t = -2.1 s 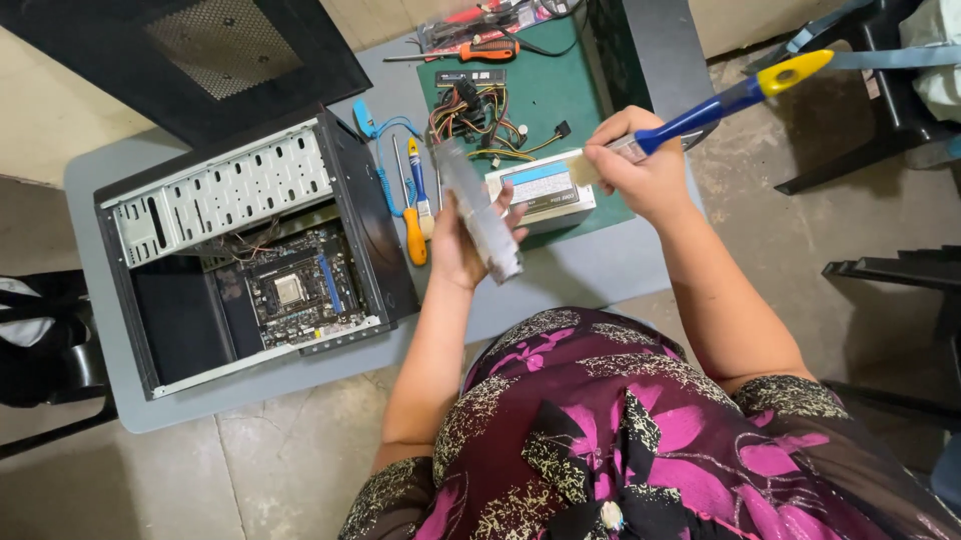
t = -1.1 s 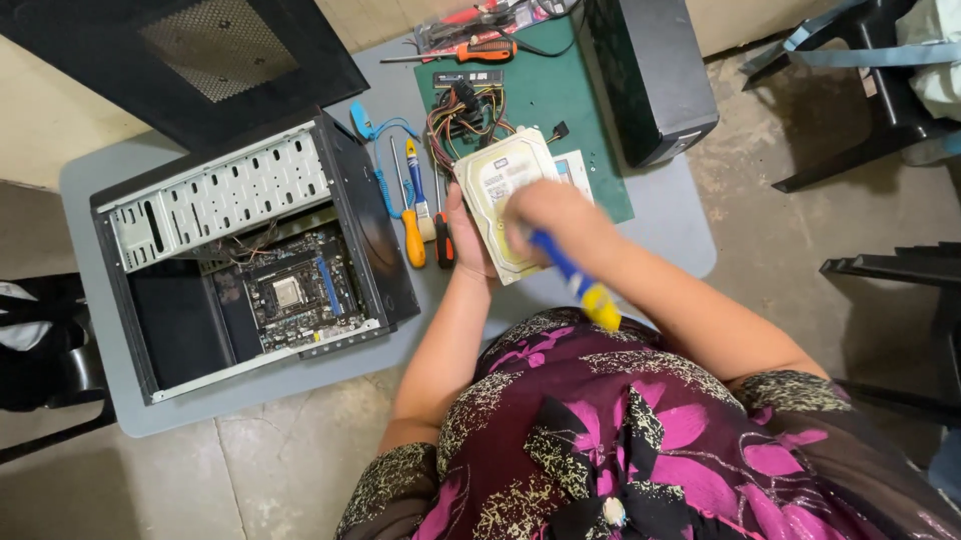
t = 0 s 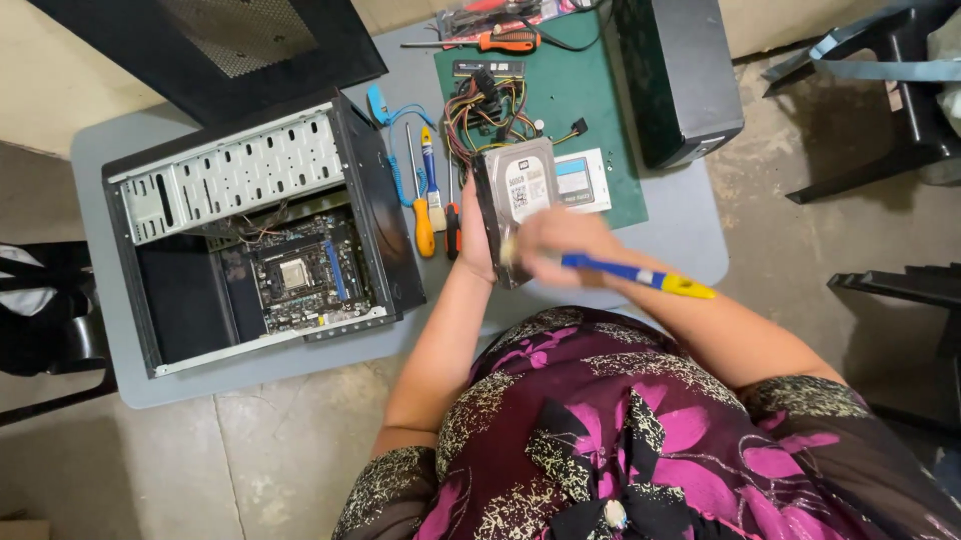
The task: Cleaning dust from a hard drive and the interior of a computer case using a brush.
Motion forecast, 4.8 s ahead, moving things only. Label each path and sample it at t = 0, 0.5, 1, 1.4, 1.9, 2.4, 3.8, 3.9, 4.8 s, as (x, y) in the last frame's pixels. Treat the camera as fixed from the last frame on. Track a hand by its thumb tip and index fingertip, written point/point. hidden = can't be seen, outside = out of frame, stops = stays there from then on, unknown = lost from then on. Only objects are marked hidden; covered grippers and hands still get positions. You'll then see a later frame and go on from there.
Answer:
silver hard drive: (518, 210) (512, 229) (521, 241) (522, 240) (519, 244) (517, 239) (519, 241) (520, 242) (513, 269)
large blue and yellow paintbrush: (608, 268) (604, 267) (608, 278) (605, 273) (620, 240) (608, 276) (602, 276) (607, 235) (654, 260)
left hand: (479, 158)/(534, 153) (480, 179)/(538, 174) (500, 181)/(512, 182) (510, 187)/(516, 180) (515, 191)/(517, 180) (512, 186)/(508, 178) (516, 187)/(513, 180) (519, 188)/(517, 180) (517, 247)/(544, 201)
right hand: (533, 260)/(540, 265) (517, 264)/(522, 266) (540, 246)/(532, 251) (546, 282)/(541, 271) (541, 231)/(533, 206) (547, 254)/(539, 236) (554, 250)/(548, 242) (545, 211)/(537, 187) (553, 263)/(542, 264)

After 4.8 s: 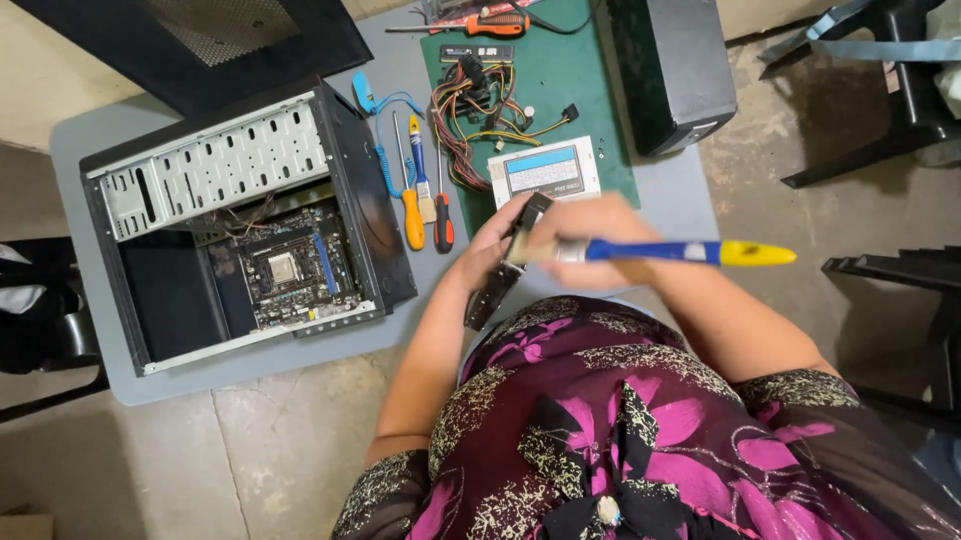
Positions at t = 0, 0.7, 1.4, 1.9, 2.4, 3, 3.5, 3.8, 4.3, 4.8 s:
silver hard drive: (506, 261) (502, 251) (494, 233) (508, 225) (517, 224) (515, 223) (508, 228) (505, 224) (499, 215) (482, 207)
large blue and yellow paintbrush: (649, 252) (640, 164) (569, 169) (573, 200) (575, 263) (568, 176) (568, 188) (579, 283) (570, 209) (599, 293)
left hand: (509, 239)/(536, 191) (488, 201)/(547, 223) (454, 181)/(523, 166) (554, 172)/(521, 213) (556, 168)/(530, 207) (542, 174)/(532, 210) (526, 178)/(529, 210) (518, 166)/(528, 198) (506, 169)/(527, 195) (505, 163)/(533, 182)
right hand: (545, 257)/(534, 257) (561, 172)/(558, 169) (514, 176)/(518, 170) (516, 214)/(526, 218) (522, 246)/(516, 243) (516, 187)/(524, 167) (528, 177)/(524, 159) (513, 268)/(510, 262) (526, 227)/(526, 213) (524, 259)/(523, 245)

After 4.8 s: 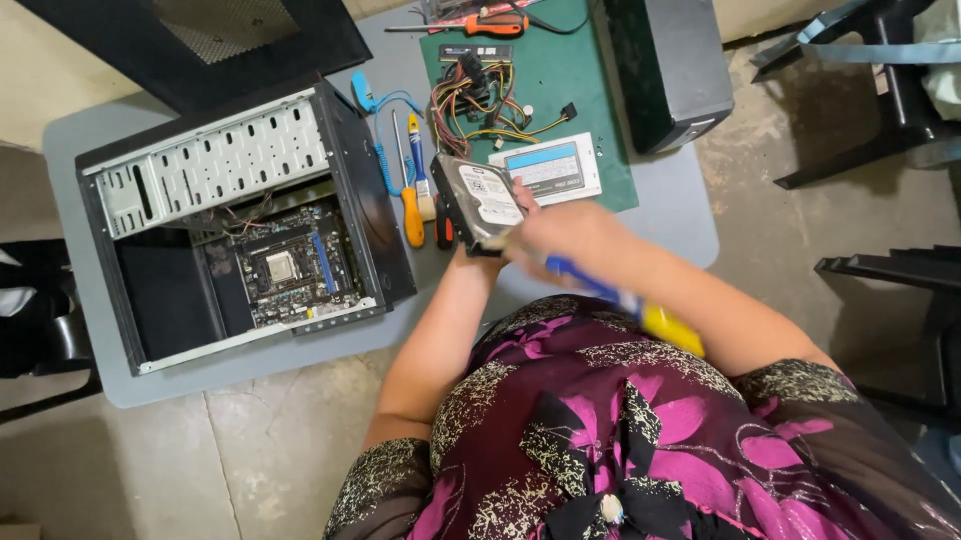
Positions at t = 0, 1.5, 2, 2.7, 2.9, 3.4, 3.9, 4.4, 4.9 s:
silver hard drive: (480, 204) (504, 215) (500, 251) (499, 277) (494, 280) (489, 278) (489, 277) (494, 276) (488, 265)
large blue and yellow paintbrush: (598, 287) (567, 311) (598, 237) (599, 175) (620, 247) (580, 298) (556, 254) (565, 260) (610, 171)
left hand: (503, 159)/(531, 180) (515, 220)/(513, 185) (497, 204)/(504, 186) (508, 246)/(528, 217) (500, 255)/(524, 218) (494, 250)/(521, 209) (498, 248)/(520, 208) (506, 249)/(525, 213) (492, 223)/(525, 216)
right hand: (523, 253)/(522, 238) (517, 272)/(500, 275) (535, 229)/(526, 221) (528, 214)/(526, 211) (529, 249)/(530, 247) (530, 273)/(536, 268) (527, 247)/(530, 238) (532, 254)/(537, 244) (537, 181)/(537, 173)

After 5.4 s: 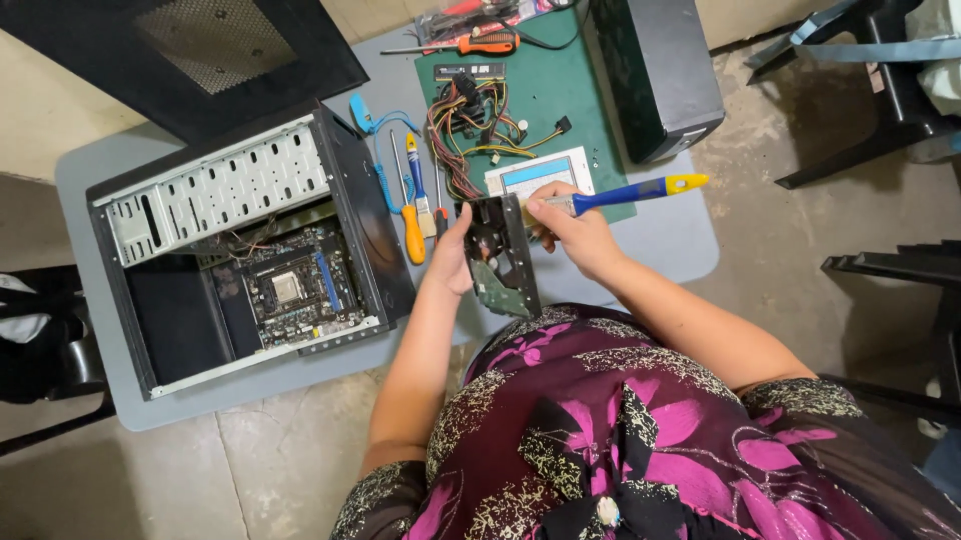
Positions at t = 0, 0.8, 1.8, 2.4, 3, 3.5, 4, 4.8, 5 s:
silver hard drive: (503, 255) (525, 224) (535, 232) (525, 195) (580, 151) (611, 16) (616, 23) (587, 16) (604, 27)
large blue and yellow paintbrush: (616, 195) (543, 232) (544, 221) (678, 176) (660, 200) (703, 166) (705, 195) (709, 218) (707, 220)
left hand: (477, 203)/(510, 204) (465, 189)/(483, 190) (474, 204)/(479, 209) (450, 169)/(476, 169) (508, 160)/(495, 172) (552, 83)/(564, 80) (609, 80)/(571, 58) (577, 67)/(526, 53) (596, 78)/(546, 64)
right hand: (529, 203)/(528, 208) (507, 228)/(515, 228) (509, 208)/(512, 201) (604, 145)/(602, 123) (607, 164)/(599, 153) (656, 123)/(652, 109) (666, 151)/(660, 139) (668, 177)/(666, 163) (663, 180)/(663, 165)

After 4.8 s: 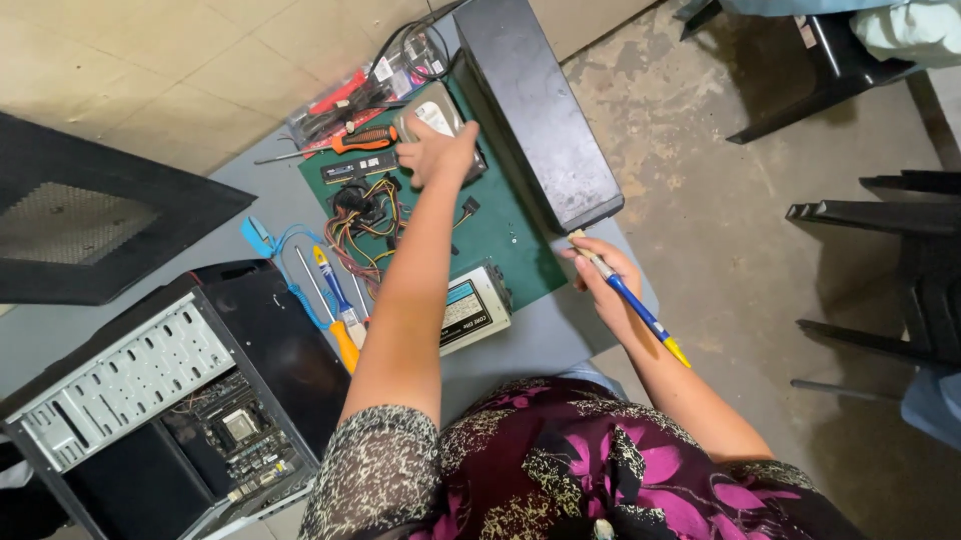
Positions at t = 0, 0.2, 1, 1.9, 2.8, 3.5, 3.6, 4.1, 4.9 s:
silver hard drive: (440, 132) (462, 140) (455, 134) (450, 151) (450, 151) (450, 151) (450, 151) (450, 151) hidden
large blue and yellow paintbrush: (628, 297) (626, 300) (619, 306) (612, 313) (611, 324) (627, 295) (640, 291) (610, 274) (435, 247)
left hand: (469, 125)/(412, 120) (493, 133)/(436, 126) (484, 129)/(414, 112) (427, 168)/(420, 167) (427, 175)/(427, 174) (322, 229)/(321, 217) (279, 265)/(273, 254) (219, 349)/(199, 347) (373, 260)/(353, 242)
right hand: (579, 257)/(575, 240) (575, 261)/(572, 244) (568, 265)/(566, 248) (559, 274)/(556, 256) (561, 290)/(557, 273) (579, 274)/(567, 244) (597, 254)/(578, 230) (564, 248)/(584, 231) (416, 273)/(422, 263)

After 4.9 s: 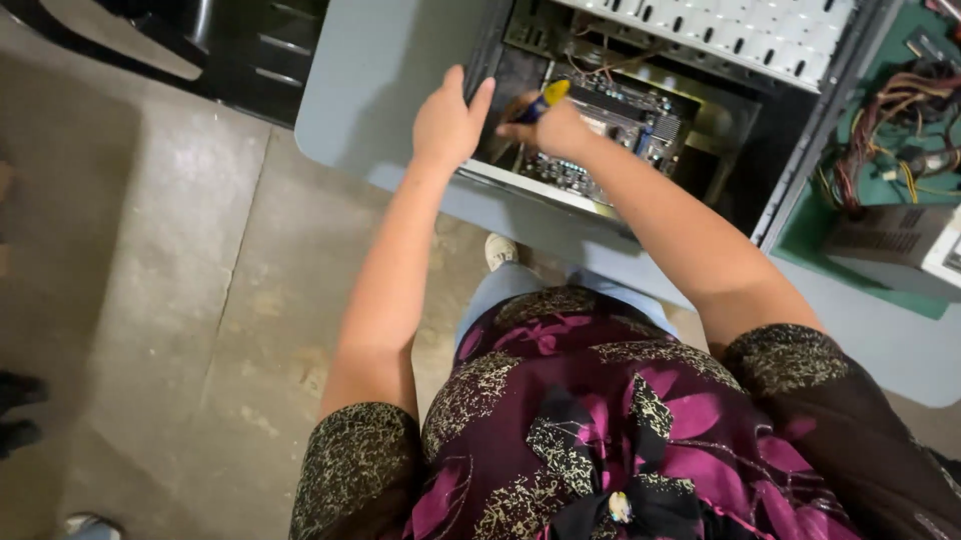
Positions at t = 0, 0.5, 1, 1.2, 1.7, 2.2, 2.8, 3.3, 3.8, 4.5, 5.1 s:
large blue and yellow paintbrush: (533, 110) (520, 127) (528, 106) (524, 102) (525, 127) (528, 124) (529, 135) (522, 155) (555, 86) (577, 57) (570, 0)
left hand: (486, 82)/(459, 68) (507, 84)/(476, 61) (519, 80)/(481, 68) (520, 81)/(482, 69) (518, 81)/(483, 71) (516, 78)/(482, 69) (514, 81)/(482, 71) stops
right hand: (503, 133)/(512, 125) (503, 145)/(497, 139) (510, 122)/(508, 110) (511, 125)/(508, 115) (506, 156)/(502, 143) (502, 154)/(503, 143) (506, 159)/(510, 160) (529, 162)/(522, 164) (548, 103)/(531, 93) (568, 58)/(556, 61) outside

